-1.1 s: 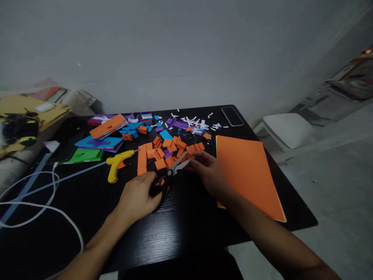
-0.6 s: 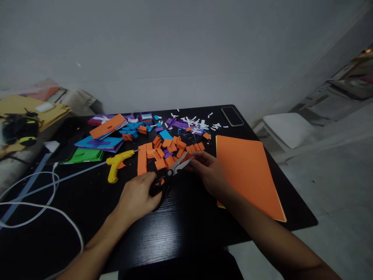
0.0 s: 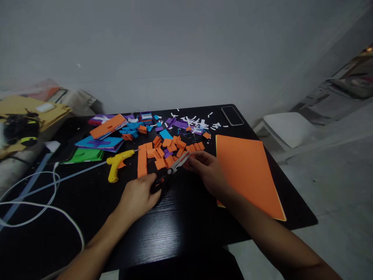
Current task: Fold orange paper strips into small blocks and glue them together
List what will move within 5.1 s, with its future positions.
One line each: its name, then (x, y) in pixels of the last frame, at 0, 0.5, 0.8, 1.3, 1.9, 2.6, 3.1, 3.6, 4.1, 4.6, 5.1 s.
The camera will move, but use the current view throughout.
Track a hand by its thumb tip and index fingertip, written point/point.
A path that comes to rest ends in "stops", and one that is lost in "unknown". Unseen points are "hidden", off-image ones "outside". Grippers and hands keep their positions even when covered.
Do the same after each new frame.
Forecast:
black-handled scissors: (169, 173) (169, 172) (160, 165) (158, 163) (162, 163) (164, 165) (161, 163) (164, 169) stops
folded orange paper piece: (187, 162) (187, 161) (186, 159) (182, 164) (181, 163) (185, 163) (185, 164) (180, 170) (172, 180) (171, 177) (171, 175)
left hand: (161, 184)/(154, 190) (160, 185)/(155, 190) (160, 177)/(150, 187) (160, 176)/(151, 184) (162, 178)/(153, 185) (164, 180)/(155, 185) (157, 177)/(153, 177) (157, 177)/(154, 173) (163, 177)/(164, 170) (167, 180)/(168, 172) (165, 178)/(164, 179)
right hand: (189, 158)/(189, 157) (188, 157)/(189, 157) (189, 158)/(191, 156) (184, 167)/(188, 166) (182, 167)/(185, 163) (184, 166)/(188, 159) (186, 166)/(188, 161) (183, 171)/(183, 170) (174, 182)/(174, 174) (175, 173)/(173, 171) (174, 177)/(174, 174)

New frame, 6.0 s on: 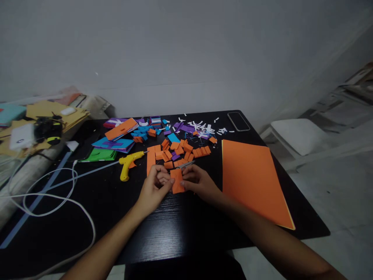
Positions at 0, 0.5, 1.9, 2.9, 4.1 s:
black-handled scissors: (181, 166) (181, 166) (181, 166) (167, 174) (166, 161)
yellow glue gun: (129, 161) (129, 161) (127, 161) (127, 150) (150, 162)
folded orange paper piece: (177, 180) (178, 182) (184, 183) (183, 184) (181, 192)
left hand: (175, 178)/(167, 174) (175, 180)/(175, 180) (134, 161)/(123, 166) (136, 155)/(134, 159) (158, 174)/(156, 168)
right hand: (179, 184)/(183, 178) (179, 183)/(179, 181) (190, 176)/(186, 178) (185, 177)/(179, 175) (183, 196)/(179, 192)

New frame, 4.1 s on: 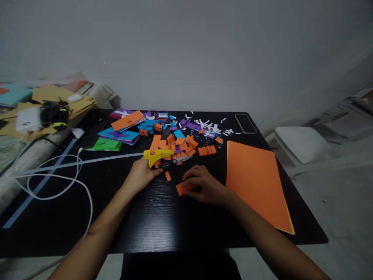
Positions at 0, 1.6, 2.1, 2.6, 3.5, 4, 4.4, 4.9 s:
yellow glue gun: (156, 156) (164, 166) (164, 166) (164, 165) (168, 169) (167, 169) (164, 169) (143, 149)
folded orange paper piece: (184, 188) (183, 173) stops
left hand: (162, 169)/(159, 162) (167, 172)/(161, 175) unknown
right hand: (186, 192)/(182, 188) (187, 177)/(185, 180) (186, 177)/(184, 180) (186, 177)/(185, 179) (191, 176)/(184, 177) stops

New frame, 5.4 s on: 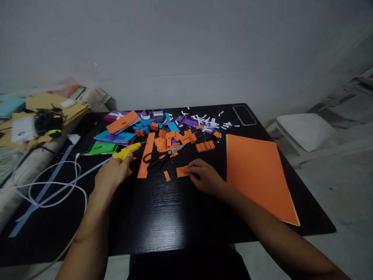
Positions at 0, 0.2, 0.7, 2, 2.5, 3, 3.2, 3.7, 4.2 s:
small folded orange paper block: hidden hidden hidden (173, 163) (181, 170) hidden hidden hidden hidden
left hand: (132, 153)/(126, 171) (130, 154)/(126, 171) (129, 155)/(119, 163) (174, 163)/(175, 156) (185, 175)/(184, 166) (184, 182)/(190, 168) (186, 184)/(190, 170) (185, 173)/(182, 175) (187, 178)/(184, 179)
right hand: (191, 173)/(184, 175) (190, 173)/(184, 175) (190, 173)/(184, 174) (189, 169)/(186, 166) (186, 173)/(187, 167) (185, 178)/(187, 169) (187, 180)/(187, 170) (185, 181)/(186, 170) (184, 184)/(187, 172)

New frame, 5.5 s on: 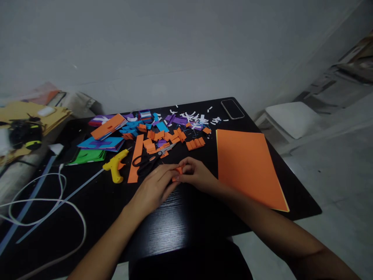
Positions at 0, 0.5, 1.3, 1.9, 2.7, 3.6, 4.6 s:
small folded orange paper block: hidden (163, 166) (171, 170) (172, 170) (172, 172) hidden hidden
left hand: (177, 182)/(180, 176) (167, 172)/(165, 166) (175, 175)/(173, 170) (176, 175)/(174, 171) (175, 175)/(174, 173) (173, 175)/(174, 175) (172, 172)/(169, 163)
right hand: (173, 180)/(179, 169) (182, 167)/(179, 164) (182, 171)/(179, 174) (182, 172)/(179, 174) (181, 171)/(179, 174) (182, 172)/(180, 175) (178, 170)/(178, 166)

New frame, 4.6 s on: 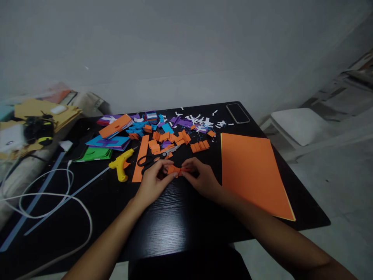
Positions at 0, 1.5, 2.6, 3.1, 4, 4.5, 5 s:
folded orange paper piece: (175, 170) (178, 178) stops
left hand: (176, 173)/(173, 164) (177, 171)/(173, 167) (176, 174)/(176, 174) (177, 172)/(178, 175) (178, 174)/(179, 173) (178, 175)/(178, 172) (177, 172)/(175, 167)
right hand: (182, 172)/(182, 168) (180, 174)/(180, 170) (179, 175)/(181, 174) (179, 173)/(183, 171) (178, 175)/(181, 173) (179, 175)/(180, 177) (180, 176)/(182, 170)

